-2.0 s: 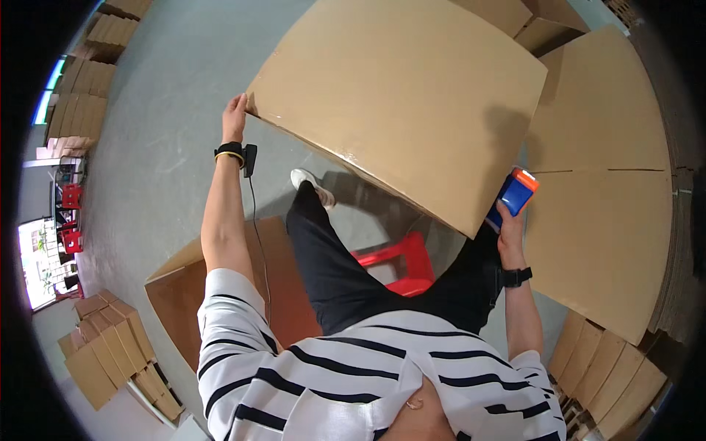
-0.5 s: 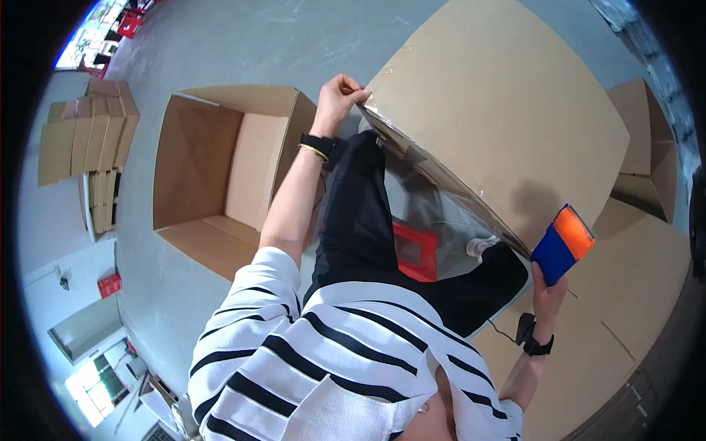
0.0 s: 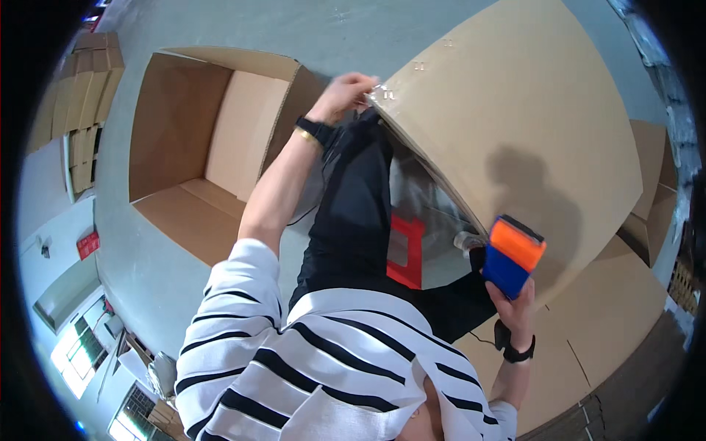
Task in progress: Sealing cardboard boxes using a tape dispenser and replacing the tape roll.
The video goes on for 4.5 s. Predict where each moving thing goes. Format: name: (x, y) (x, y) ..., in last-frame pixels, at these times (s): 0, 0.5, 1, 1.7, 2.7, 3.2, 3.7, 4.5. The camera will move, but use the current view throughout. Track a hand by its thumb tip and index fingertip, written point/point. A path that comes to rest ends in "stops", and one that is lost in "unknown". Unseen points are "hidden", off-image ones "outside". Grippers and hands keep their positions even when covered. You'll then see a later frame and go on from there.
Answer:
large cardboard box: (513, 127) (521, 146) (521, 146) (521, 146) (521, 146) (516, 120) (428, 90) (295, 77)
blue and orange tape dispenser: (513, 256) (464, 203) (459, 195) (481, 176) (463, 191) (443, 151) (544, 238) (527, 174)
left hand: (375, 84)/(371, 85) (434, 192)/(454, 134) (438, 127)/(440, 129) (413, 65)/(410, 65) (398, 103)/(382, 72) (378, 119)/(427, 60) (246, 96)/(256, 40) (153, 160)/(128, 125)
right hand: (492, 282)/(501, 263) (469, 233)/(468, 215) (466, 247)/(464, 232) (488, 212)/(483, 197) (471, 221)/(466, 213) (455, 179)/(452, 171) (563, 273)/(559, 255) (556, 206)/(565, 187)

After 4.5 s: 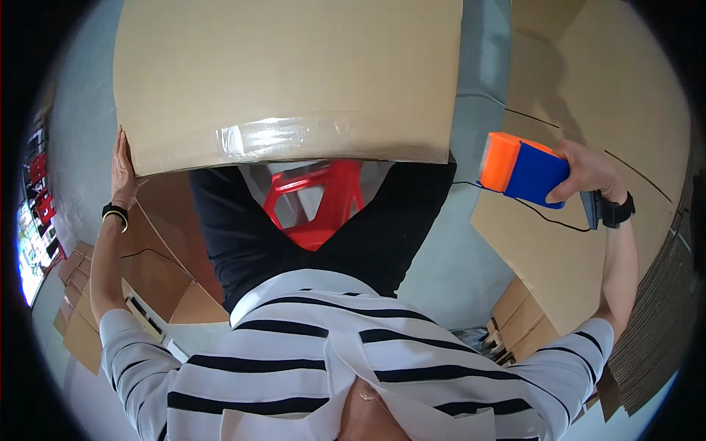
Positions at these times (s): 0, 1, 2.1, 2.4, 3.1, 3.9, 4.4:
large cardboard box: (289, 77) (309, 71) (394, 47) (537, 118) (570, 154) (593, 119) (657, 154)
blue and orange tape dispenser: (524, 171) (490, 156) (254, 81) (379, 167) (677, 268) (687, 267) (683, 265)
left hand: (149, 163)/(123, 129) (431, 150)/(471, 99) (221, 125)/(227, 49) (351, 196)/(341, 119) (360, 194)/(352, 123) (366, 172)/(341, 94) (573, 247)/(613, 176)
right hand: (554, 202)/(562, 183) (516, 182)/(518, 164) (259, 102)/(270, 90) (387, 189)/(376, 180) unknown

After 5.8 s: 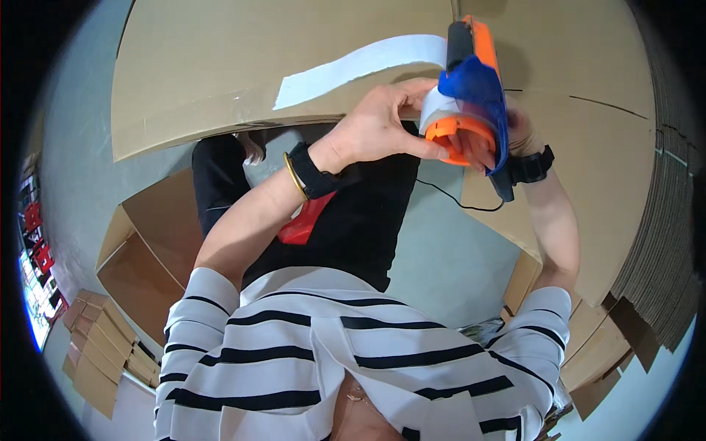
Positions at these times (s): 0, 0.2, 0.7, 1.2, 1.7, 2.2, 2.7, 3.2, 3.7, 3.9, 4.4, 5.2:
blue and orange tape dispenser: (472, 94) (465, 80) (450, 84) (443, 65) (442, 86) (397, 63) (431, 60) (395, 48) (387, 39) (389, 40) (402, 30) (392, 51)
used-up white tape roll: (450, 116) (451, 104) (441, 105) (429, 76) (440, 107) (410, 97) (448, 93) (428, 70) (431, 63) (434, 63) (454, 27) (436, 56)
left hand: (440, 156)/(448, 97) (433, 136)/(419, 98) (412, 129)/(420, 116) (409, 90)/(401, 80) (414, 147)/(417, 78) (373, 129)/(383, 27) (380, 115)/(409, 22) (341, 101)/(366, 11) (332, 99)/(356, 5) (339, 101)/(355, 10) (395, 102)/(387, 16) (368, 117)/(357, 22)
right hand: (525, 119)/(447, 119) (534, 99)/(452, 106) (512, 76)/(435, 113) (509, 49)/(436, 83) (505, 60)/(434, 97) (430, 132)/(429, 57) (442, 102)/(469, 37) (456, 96)/(462, 40) (471, 91)/(474, 42) (474, 101)/(477, 55) (445, 94)/(462, 47) (479, 93)/(480, 53)

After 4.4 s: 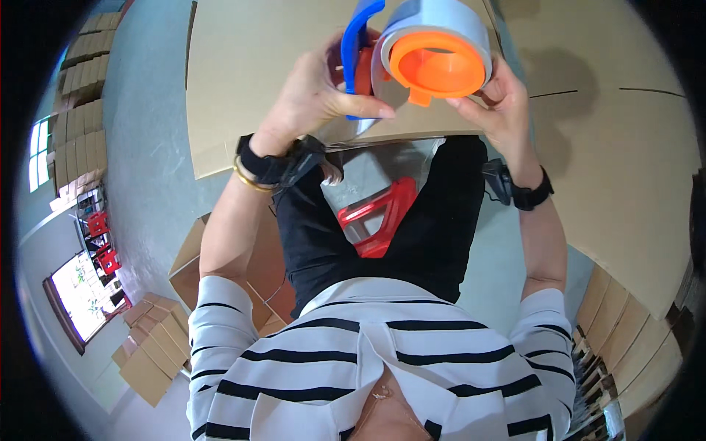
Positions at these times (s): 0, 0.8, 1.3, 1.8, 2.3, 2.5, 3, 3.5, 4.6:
blue and orange tape dispenser: (392, 55) (388, 76) (406, 67) (394, 101) (393, 102) (377, 105) (380, 144) (470, 122) (440, 240)
used-up white tape roll: (436, 39) (427, 70) (445, 62) (434, 102) (425, 107) (417, 89) hidden hidden (426, 264)
left hand: (393, 121)/(378, 45) (382, 135)/(359, 55) (409, 124)/(389, 52) (391, 152)/(366, 69) (340, 154)/(325, 109) (340, 150)/(337, 113) (357, 152)/(356, 120) (382, 137)/(379, 105) (396, 271)/(414, 225)
right hand: (447, 103)/(454, 55) (476, 95)/(462, 57) (479, 104)/(481, 65) (399, 72)/(375, 61) (382, 101)/(413, 77) (358, 112)/(388, 79) (355, 144)/(354, 128) (455, 112)/(467, 95) (478, 297)/(441, 239)

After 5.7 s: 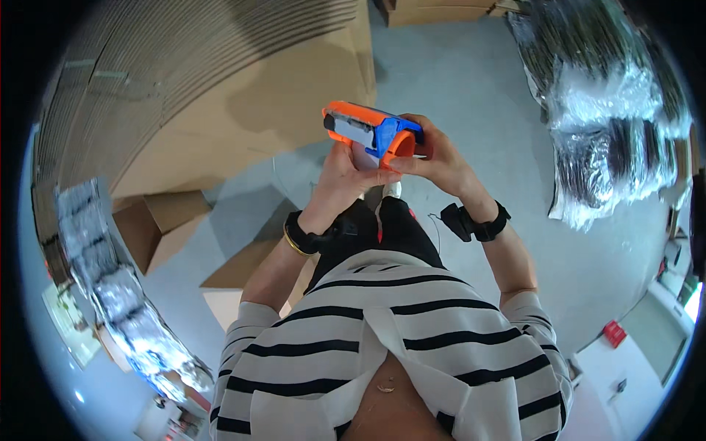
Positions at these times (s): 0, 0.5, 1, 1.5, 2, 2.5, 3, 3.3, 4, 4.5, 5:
blue and orange tape dispenser: (372, 132) (468, 50) (581, 66) (609, 40) outside outside (629, 39) (632, 45) hidden hidden hidden
used-up white tape roll: (366, 158) (509, 97) (586, 76) (613, 43) outside hidden hidden hidden hidden hidden hidden
left hand: (401, 173)/(384, 129) (473, 101)/(475, 71) (574, 70)/(571, 63) (608, 45)/(603, 32) outside unknown
right hand: (391, 164)/(398, 118) (476, 80)/(511, 62) (581, 76)/(602, 76) (622, 52)/(618, 49) (605, 2)/(597, 1) outside unknown

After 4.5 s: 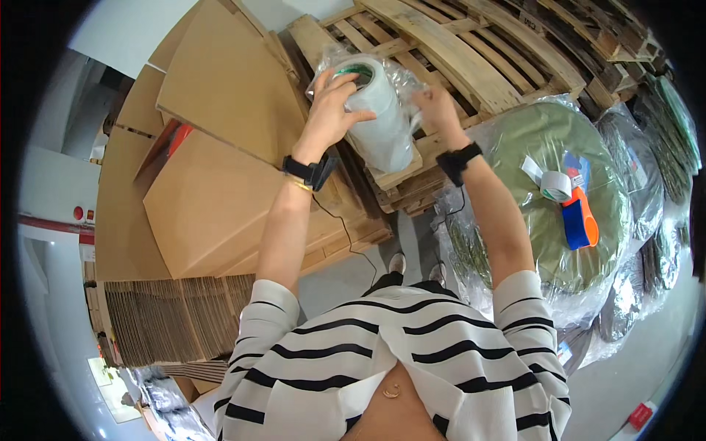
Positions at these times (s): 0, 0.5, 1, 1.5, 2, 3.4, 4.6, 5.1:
full clear tape roll: (360, 84) (402, 113) (485, 223) (477, 223) (449, 283) (449, 265) stops
left hand: (370, 112)/(354, 86) (356, 97)/(392, 95) (474, 267)/(472, 201) (467, 275)/(457, 221) (438, 282)/(461, 233) (433, 273)/(446, 229) (440, 267)/(452, 232) (443, 265)/(457, 232)
right hand: (404, 89)/(418, 84) (445, 136)/(479, 71) (483, 259)/(519, 196) (478, 268)/(492, 249) (466, 311)/(468, 279) (466, 292)/(484, 274) (466, 276)/(479, 277) (469, 270)/(480, 267)

